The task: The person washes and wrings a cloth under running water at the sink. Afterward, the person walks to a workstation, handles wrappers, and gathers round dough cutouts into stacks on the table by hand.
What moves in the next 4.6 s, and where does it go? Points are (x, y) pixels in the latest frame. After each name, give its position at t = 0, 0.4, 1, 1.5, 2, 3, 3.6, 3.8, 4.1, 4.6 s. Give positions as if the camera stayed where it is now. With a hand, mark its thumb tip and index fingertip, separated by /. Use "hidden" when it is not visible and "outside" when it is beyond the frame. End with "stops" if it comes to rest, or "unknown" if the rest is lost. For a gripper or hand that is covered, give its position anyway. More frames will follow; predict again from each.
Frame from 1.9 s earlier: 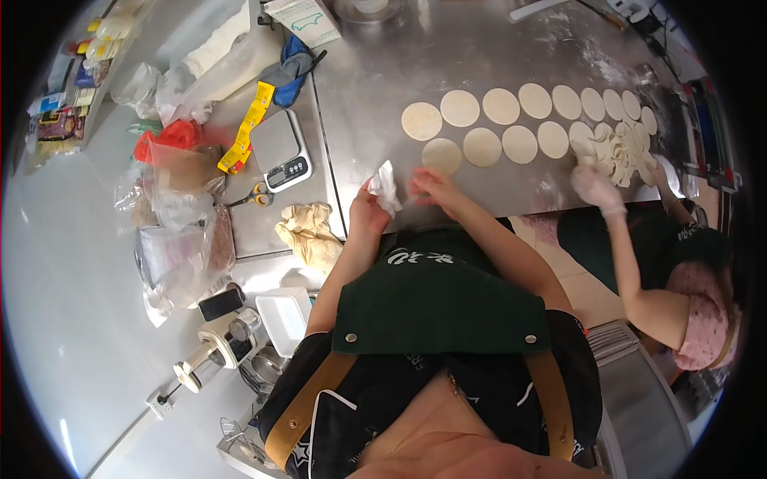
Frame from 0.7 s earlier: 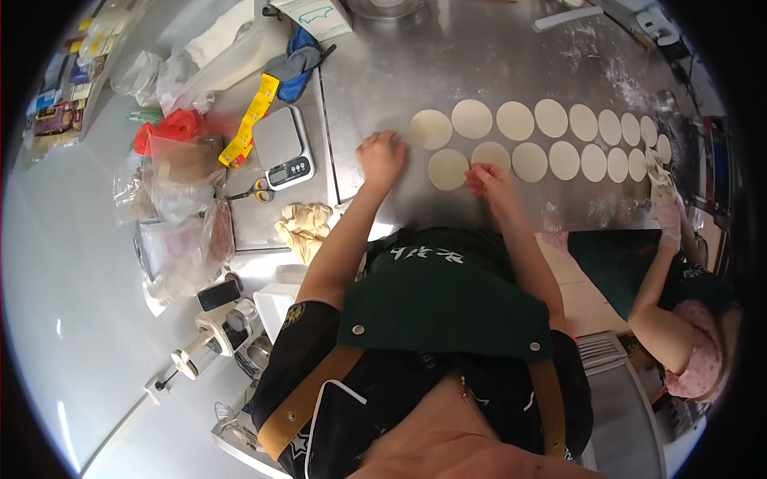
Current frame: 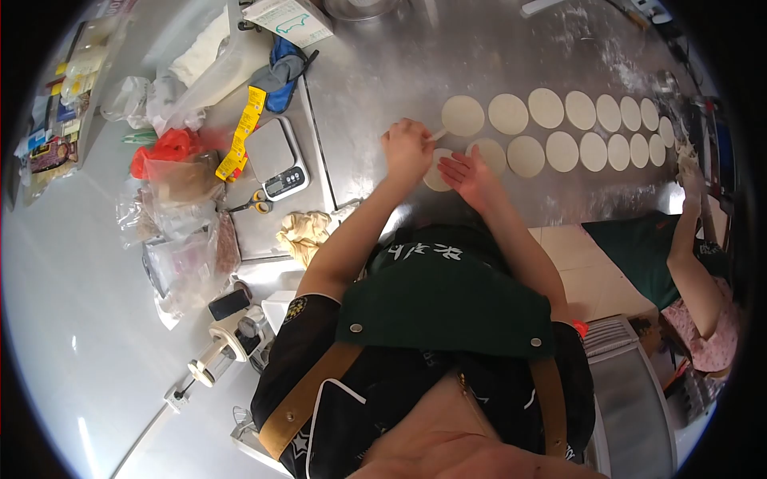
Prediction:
round dough cutout: (437, 134) (472, 164) (486, 168) (477, 146) (499, 142) (539, 156) (531, 150) (529, 150) (536, 154) (544, 157)
round dough cutout: (437, 171) (437, 171) (447, 154) (476, 167) (487, 160) (532, 162) (523, 154) (522, 157) (530, 162) (538, 163)
round dough cutout: (463, 116) (463, 116) (463, 116) (463, 116) (467, 116) (487, 158) (507, 183) (511, 182) (517, 187) (525, 185)
left hand: (432, 145)/(425, 139) (431, 169)/(415, 152) (444, 168)/(439, 162) (464, 166)/(463, 153) (461, 116)/(448, 110) (480, 152)/(469, 138) (502, 202)/(510, 193) (507, 204)/(515, 194) (504, 116)/(493, 100) (515, 122)/(506, 114)
right hand: (472, 149)/(451, 154) (495, 152)/(476, 145) (512, 155)/(491, 146) (482, 157)/(475, 141) (501, 154)/(497, 139) (534, 174)/(535, 158) (527, 166)/(524, 151) (526, 166)/(527, 150) (531, 176)/(538, 158) (545, 174)/(544, 161)

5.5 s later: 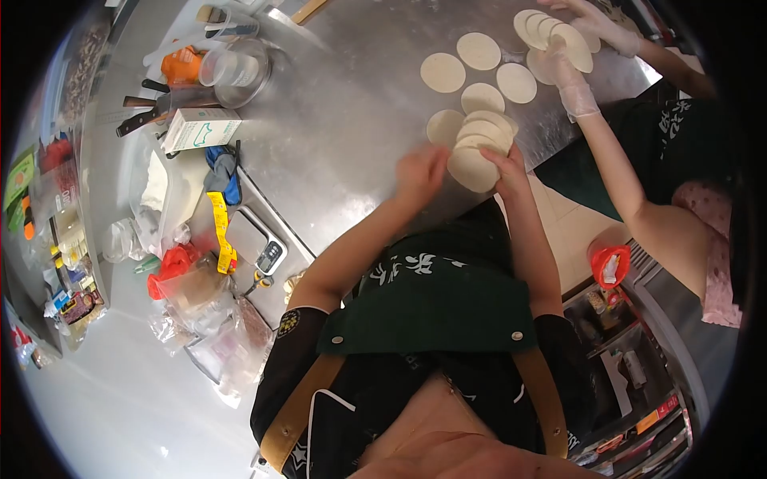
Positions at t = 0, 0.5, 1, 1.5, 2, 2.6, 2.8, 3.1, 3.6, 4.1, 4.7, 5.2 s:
round dough cutout: (489, 122) (512, 136) (462, 136) (410, 139) (360, 145) (247, 159) (247, 142) stops
round dough cutout: (483, 131) (504, 142) (455, 144) (405, 148) (357, 155) (250, 168) (249, 149) (253, 145) stops
round dough cutout: (477, 144) (496, 152) (449, 156) (400, 162) (354, 170) (256, 179) (256, 163) (261, 158) stops
round dough cutout: (472, 169) (489, 177) (446, 176) (399, 177) (353, 180) (263, 187) (260, 172) (264, 169) (265, 166) stops
round dough cutout: (443, 127) (451, 124) (438, 178) (387, 182) (355, 196) (266, 197) (261, 184) (265, 183) (270, 182) (277, 177) stops
left hand: (446, 160)/(444, 148) (446, 131)/(436, 126) (434, 194)/(434, 194) (395, 200)/(399, 180) (364, 215)/(362, 195) (278, 203)/(263, 191) (267, 188)/(256, 177) (275, 183)/(263, 172) (274, 186)/(251, 189) (279, 186)/(265, 186) (264, 198)/(258, 195) (426, 74)/(412, 68)
right hand: (483, 149)/(488, 127) (507, 159)/(510, 140) (467, 128)/(462, 116) (400, 152)/(404, 132) (355, 168)/(355, 148) (254, 183)/(249, 167) (252, 170)/(253, 153) (261, 162)/(263, 143) (278, 172)/(276, 151) (277, 165)/(274, 148) (299, 174)/(298, 158) (470, 149)/(468, 142)

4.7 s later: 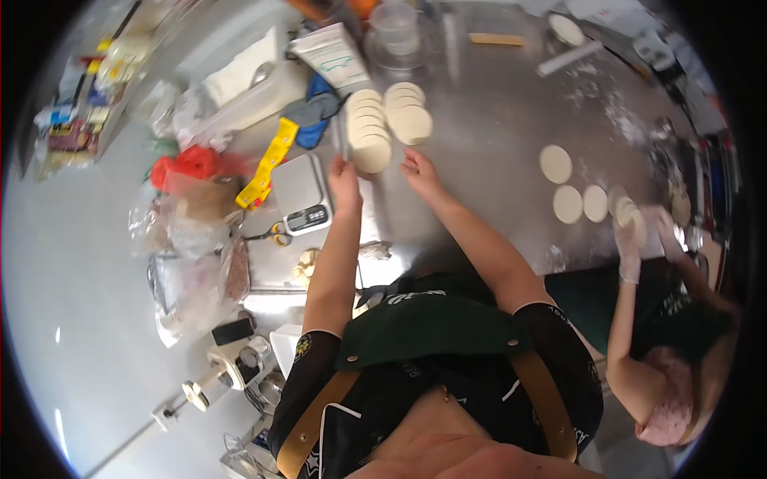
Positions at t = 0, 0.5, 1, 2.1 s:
round dough cutout: (555, 164) (555, 164) (576, 201) (539, 263)
left hand: (350, 162)/(342, 155) (544, 158)/(536, 146) (568, 198)/(569, 191) (534, 267)/(539, 258)
right hand: (399, 164)/(405, 149) (548, 234)/(547, 227) (577, 234)/(561, 223) (569, 246)/(559, 232)

